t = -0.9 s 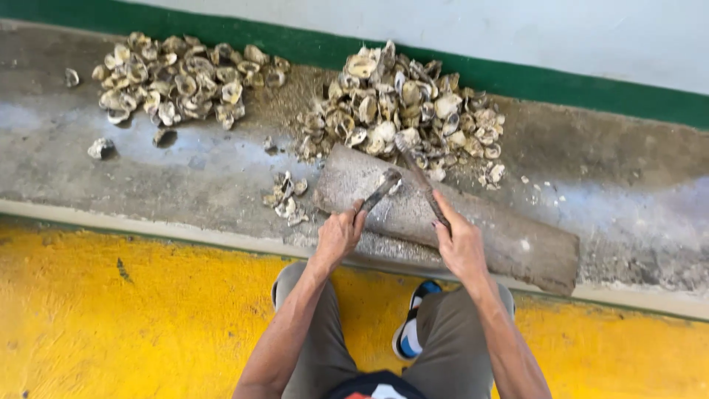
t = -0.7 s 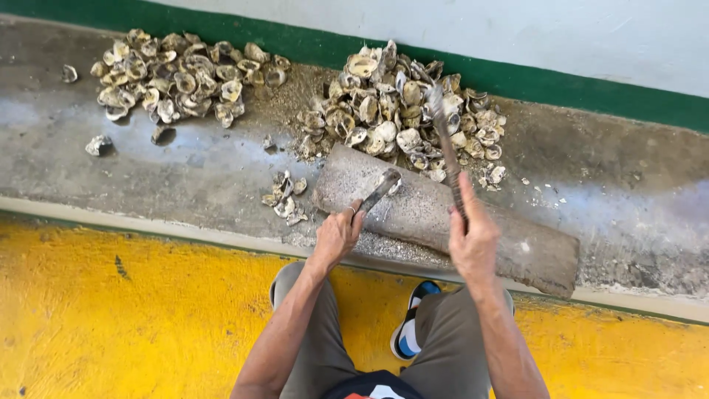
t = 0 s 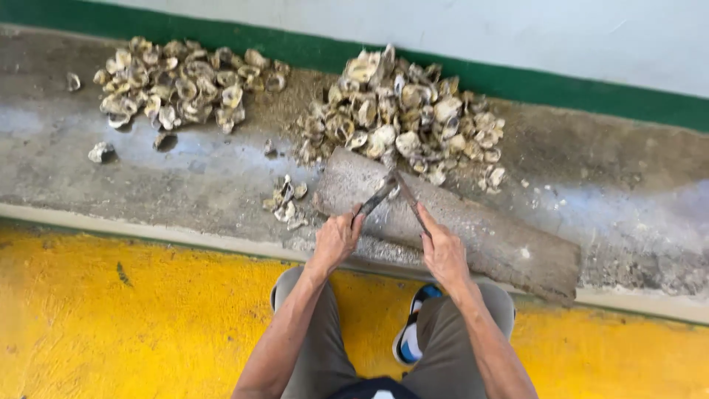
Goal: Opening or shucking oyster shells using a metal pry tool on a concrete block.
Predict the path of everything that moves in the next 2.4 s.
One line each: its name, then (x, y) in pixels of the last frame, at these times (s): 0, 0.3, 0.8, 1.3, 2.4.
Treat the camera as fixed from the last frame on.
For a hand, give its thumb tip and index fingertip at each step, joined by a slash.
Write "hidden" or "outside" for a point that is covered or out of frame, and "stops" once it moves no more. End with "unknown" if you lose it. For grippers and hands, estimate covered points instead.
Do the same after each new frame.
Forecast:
long metal striking rod: (408, 196) (440, 162) (411, 193) (412, 193) (397, 191)
short flat metal pry tool: (374, 199) (374, 200) (375, 201) (377, 201) (397, 237)
left hand: (361, 216)/(358, 205) (361, 215)/(359, 207) (362, 219)/(359, 207) (365, 223)/(360, 209) (396, 246)/(388, 225)
right hand: (423, 234)/(420, 203) (446, 214)/(455, 188) (423, 227)/(424, 196) (423, 227)/(425, 198) (393, 227)/(408, 206)

